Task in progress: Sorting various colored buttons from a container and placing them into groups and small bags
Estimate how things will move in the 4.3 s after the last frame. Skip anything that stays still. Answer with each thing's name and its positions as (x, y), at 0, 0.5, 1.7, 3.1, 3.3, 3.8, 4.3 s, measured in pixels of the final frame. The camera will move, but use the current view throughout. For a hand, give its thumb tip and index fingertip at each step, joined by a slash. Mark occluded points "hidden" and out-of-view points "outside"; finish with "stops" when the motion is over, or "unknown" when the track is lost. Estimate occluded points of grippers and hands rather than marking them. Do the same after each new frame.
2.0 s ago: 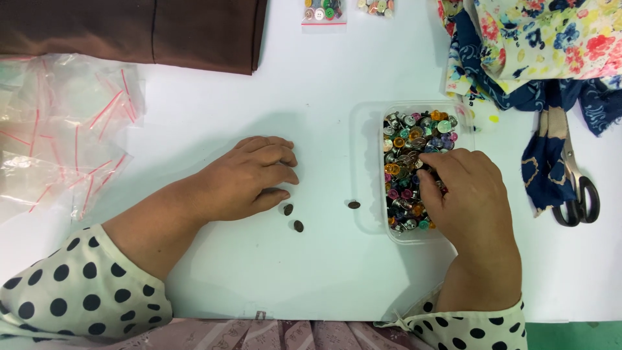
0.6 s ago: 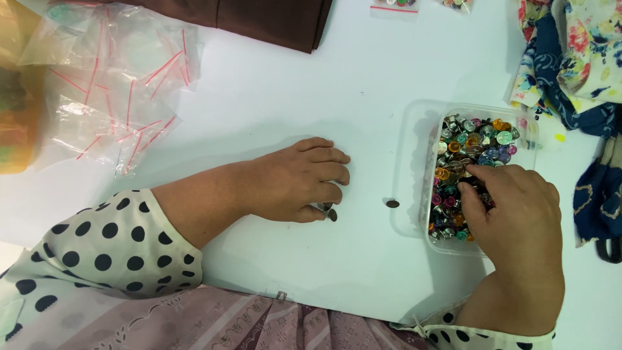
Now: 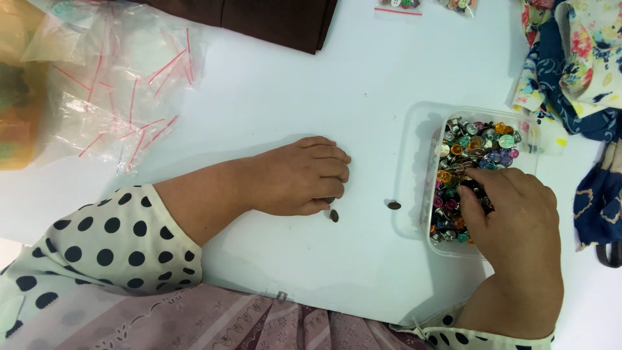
right hand: (465, 190)/(470, 171) (464, 190)/(469, 171) (460, 193)/(467, 171) (450, 197)/(451, 175) (449, 197)/(452, 175) (449, 196)/(451, 178) (490, 187)/(488, 167)

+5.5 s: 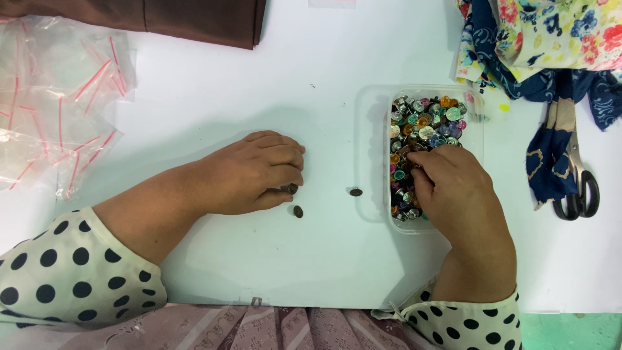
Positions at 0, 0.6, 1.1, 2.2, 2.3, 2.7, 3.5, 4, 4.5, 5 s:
round orange button: hidden hidden hidden (404, 172) (396, 177) (366, 201) (307, 245) stops
right hand: (421, 170)/(411, 155) (373, 204)/(364, 200) (314, 247)/(303, 236) (394, 173)/(397, 166) (358, 207)/(360, 202) (308, 242)/(308, 242) (424, 165)/(431, 148) (433, 161)/(428, 149) (428, 162)/(425, 150) (426, 166)/(423, 155)

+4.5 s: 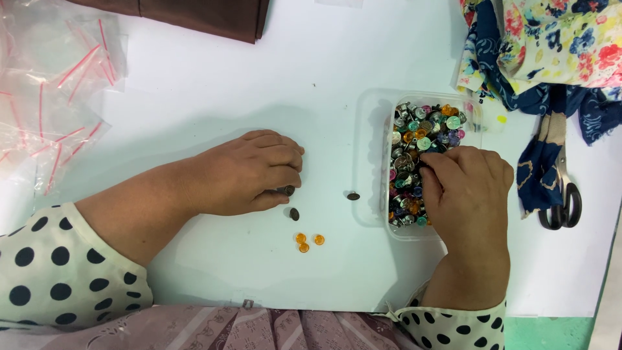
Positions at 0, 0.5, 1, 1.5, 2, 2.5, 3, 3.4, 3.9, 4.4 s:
left hand: (286, 199)/(291, 187) (285, 198)/(292, 187) (286, 197)/(292, 186) (286, 197)/(292, 186) (285, 199)/(291, 187) (285, 198)/(291, 187) (285, 197)/(293, 187) (284, 198)/(291, 188) (288, 213)/(298, 196) (285, 197)/(290, 203)
right hand: (427, 168)/(425, 156) (426, 172)/(423, 161) (422, 175)/(422, 164) (417, 178)/(417, 163) (411, 179)/(413, 164) (418, 177)/(415, 162) (402, 178)/(399, 166) (416, 172)/(413, 161) (391, 189)/(394, 177) (399, 186)/(403, 180)

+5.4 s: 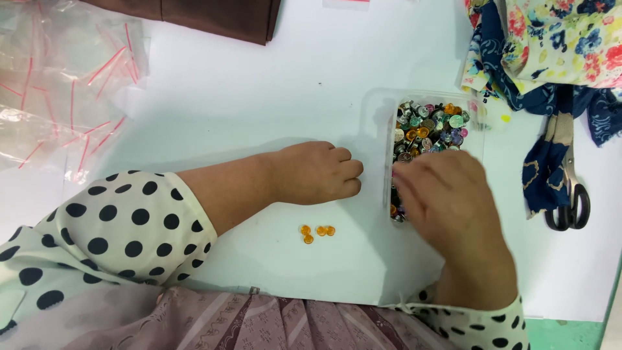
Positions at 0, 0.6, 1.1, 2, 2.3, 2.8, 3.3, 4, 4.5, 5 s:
left hand: (331, 173)/(340, 183) (332, 174)/(333, 181) (321, 160)/(330, 170) (315, 145)/(325, 153) (332, 158)/(324, 152) (332, 159)/(328, 151) (330, 158)/(327, 152) (330, 159)/(327, 151) (332, 161)/(330, 151) (334, 160)/(332, 149)
right hand: (393, 178)/(393, 172) (418, 133)/(411, 133) (323, 232)/(318, 229) (413, 182)/(402, 182) (424, 211)/(423, 196) (411, 195)/(410, 192) (412, 207)/(410, 189) (396, 216)/(388, 204) (391, 216)/(385, 206) (304, 233)/(304, 224)

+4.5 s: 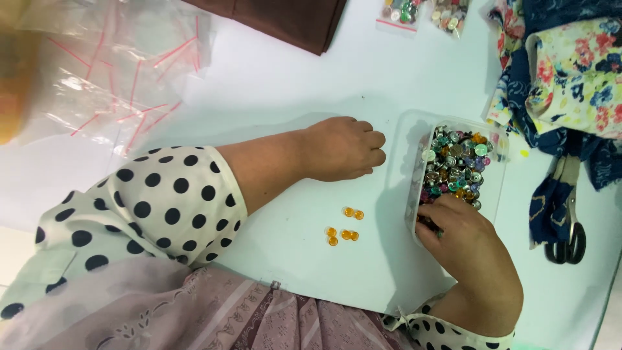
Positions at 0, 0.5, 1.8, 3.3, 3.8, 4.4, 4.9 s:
round orange button: hidden hidden hidden (470, 185) (444, 192) (411, 200) (410, 198)
right hand: (419, 225)/(414, 215) (352, 228)/(355, 220) (477, 200)/(469, 188) (466, 186)/(469, 179) (428, 191)/(429, 184) (417, 199)/(416, 195) (413, 199)/(412, 194)

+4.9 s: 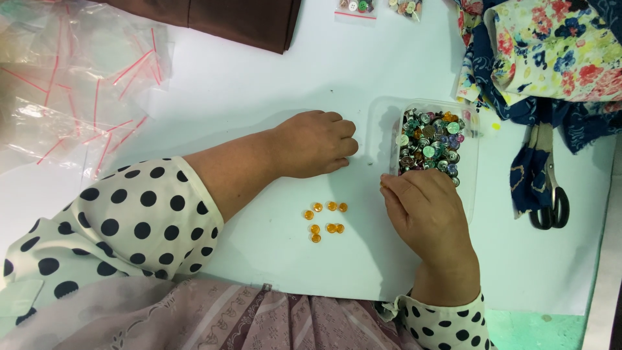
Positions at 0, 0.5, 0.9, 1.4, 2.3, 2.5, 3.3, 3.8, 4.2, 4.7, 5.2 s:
round orange button: (386, 184) (385, 183) (385, 183) (385, 181) (402, 179) (415, 177) (325, 206) stops
right hand: (387, 184)/(384, 180) (387, 182)/(386, 177) (388, 183)/(387, 178) (387, 183)/(387, 177) (400, 179)/(401, 171) (410, 182)/(411, 171) (397, 191)/(394, 185) (436, 178)/(437, 168) (443, 193)/(429, 184) (425, 199)/(422, 190) (340, 215)/(341, 211)

